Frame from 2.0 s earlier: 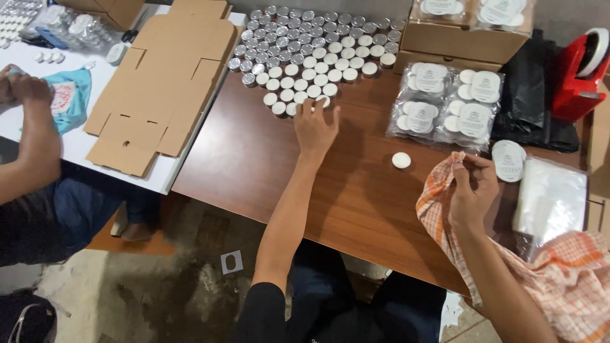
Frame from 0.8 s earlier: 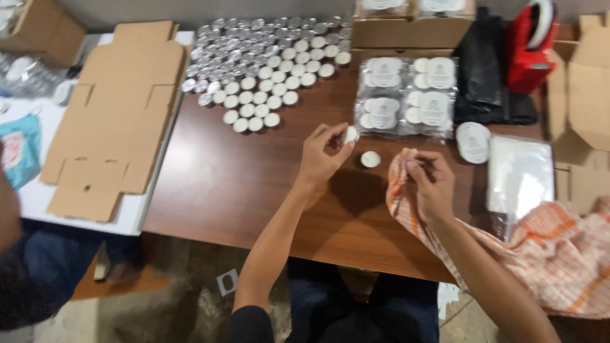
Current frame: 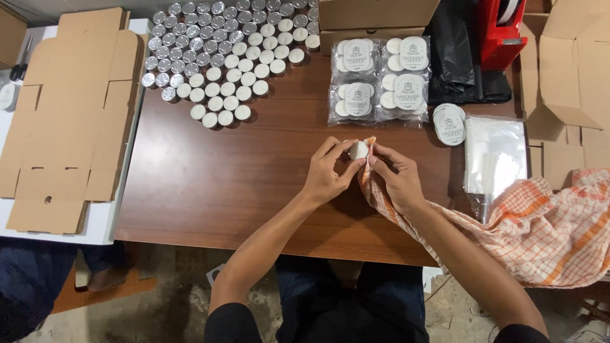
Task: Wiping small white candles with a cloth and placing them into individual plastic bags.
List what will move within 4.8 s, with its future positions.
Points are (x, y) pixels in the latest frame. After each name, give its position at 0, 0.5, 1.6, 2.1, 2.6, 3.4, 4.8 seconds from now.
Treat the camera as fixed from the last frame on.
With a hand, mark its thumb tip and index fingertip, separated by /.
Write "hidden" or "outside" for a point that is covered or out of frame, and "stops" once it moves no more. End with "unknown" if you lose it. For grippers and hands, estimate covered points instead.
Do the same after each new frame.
small white tealight candle: (359, 151) (362, 154) (369, 162) (370, 163) (366, 158) (361, 154) (339, 137)
left hand: (364, 160)/(357, 142) (365, 164)/(359, 149) (370, 171)/(369, 150) (370, 172)/(371, 152) (369, 168)/(363, 149) (365, 163)/(359, 143) (343, 147)/(334, 131)
right hand: (372, 156)/(370, 146) (373, 159)/(371, 146) (380, 158)/(374, 159) (380, 159)/(380, 155) (378, 161)/(380, 158) (371, 162)/(374, 159) (384, 155)/(387, 151)

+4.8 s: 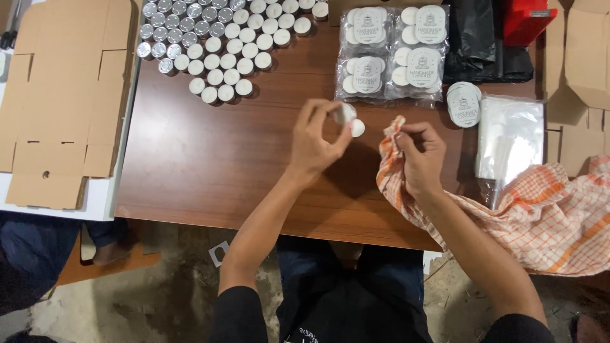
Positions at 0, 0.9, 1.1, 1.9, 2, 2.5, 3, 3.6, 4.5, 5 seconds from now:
orange and white checked cloth: (517, 219) (508, 220) (502, 222) (470, 211) (470, 212) (509, 223) (513, 219) (517, 217) stops
small white tealight candle: (346, 114) (353, 126) stops
small white tealight candle: (244, 87) (244, 87) (244, 87) (241, 87) (241, 88) (353, 119) (365, 129) (370, 138) stops
left hand: (350, 125)/(341, 107) (357, 137)/(350, 112) (359, 132)/(348, 106) (253, 88)/(237, 86) (254, 90)/(238, 87) (362, 130)/(352, 104) (369, 141)/(364, 118) (374, 147)/(372, 123) stops
right hand: (393, 135)/(396, 130) (398, 131)/(401, 127) (399, 131)/(402, 126) (400, 128)/(402, 125) (400, 129)/(401, 125) (397, 132)/(394, 122) (378, 140)/(381, 119) (386, 139)/(382, 127) (382, 141)/(382, 130) (380, 141)/(382, 133)

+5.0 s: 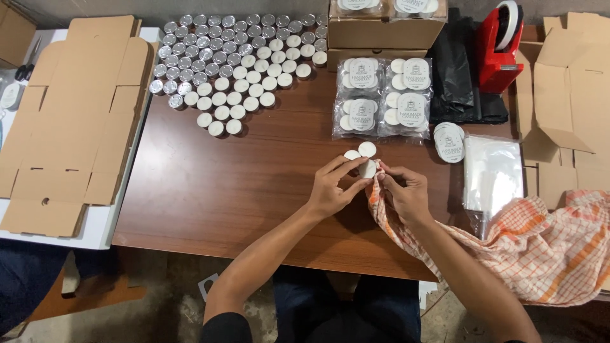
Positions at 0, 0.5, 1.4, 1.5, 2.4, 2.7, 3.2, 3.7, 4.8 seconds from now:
orange and white checked cloth: (507, 247) (508, 248) (508, 248) (508, 248) (505, 247) (504, 246) (507, 249) (505, 248) (466, 247)
small white tealight candle: (367, 169) (368, 170) (367, 169) (367, 169) (364, 169) (365, 168) (326, 141) (337, 152) (344, 156)
left hand: (370, 177)/(368, 157) (369, 179)/(367, 159) (368, 179)/(368, 159) (367, 179)/(367, 158) (368, 177)/(365, 157) (368, 177)/(366, 157) (330, 150)/(326, 129) (336, 161)/(334, 134) (281, 124)/(269, 112)
right hand: (376, 175)/(378, 168) (375, 177)/(372, 163) (376, 177)/(378, 170) (375, 178)/(377, 168) (376, 176)/(376, 168) (376, 174)/(377, 166) (384, 165)/(384, 159) stops

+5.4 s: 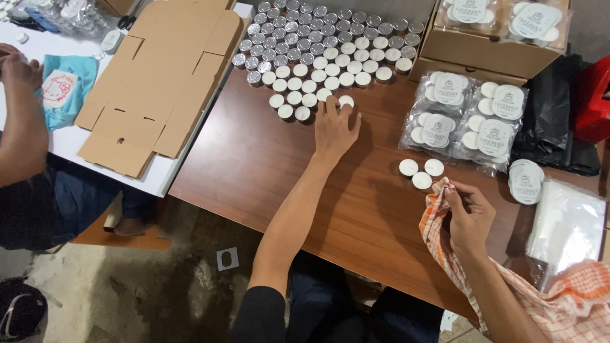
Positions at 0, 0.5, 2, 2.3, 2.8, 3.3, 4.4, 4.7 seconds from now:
orange and white checked cloth: (519, 291) (523, 295) (577, 316) (575, 314) (575, 315) (577, 316) stops
small white tealight candle: (346, 102) (352, 116) (438, 190) (437, 185) (436, 185) (436, 184) (435, 184) (396, 148)
left hand: (356, 115)/(348, 112) (357, 121)/(350, 109) (436, 199)/(435, 179) (436, 196)/(435, 177) (436, 195)/(434, 176) (434, 194)/(433, 174) (434, 194)/(433, 174) (399, 160)/(396, 144)
right hand: (448, 189)/(450, 182) (446, 192)/(450, 183) (447, 192)/(444, 182) (442, 194)/(445, 182) (443, 193)/(445, 184) (441, 195)/(446, 190) (442, 192)/(447, 184) (474, 186)/(476, 183)

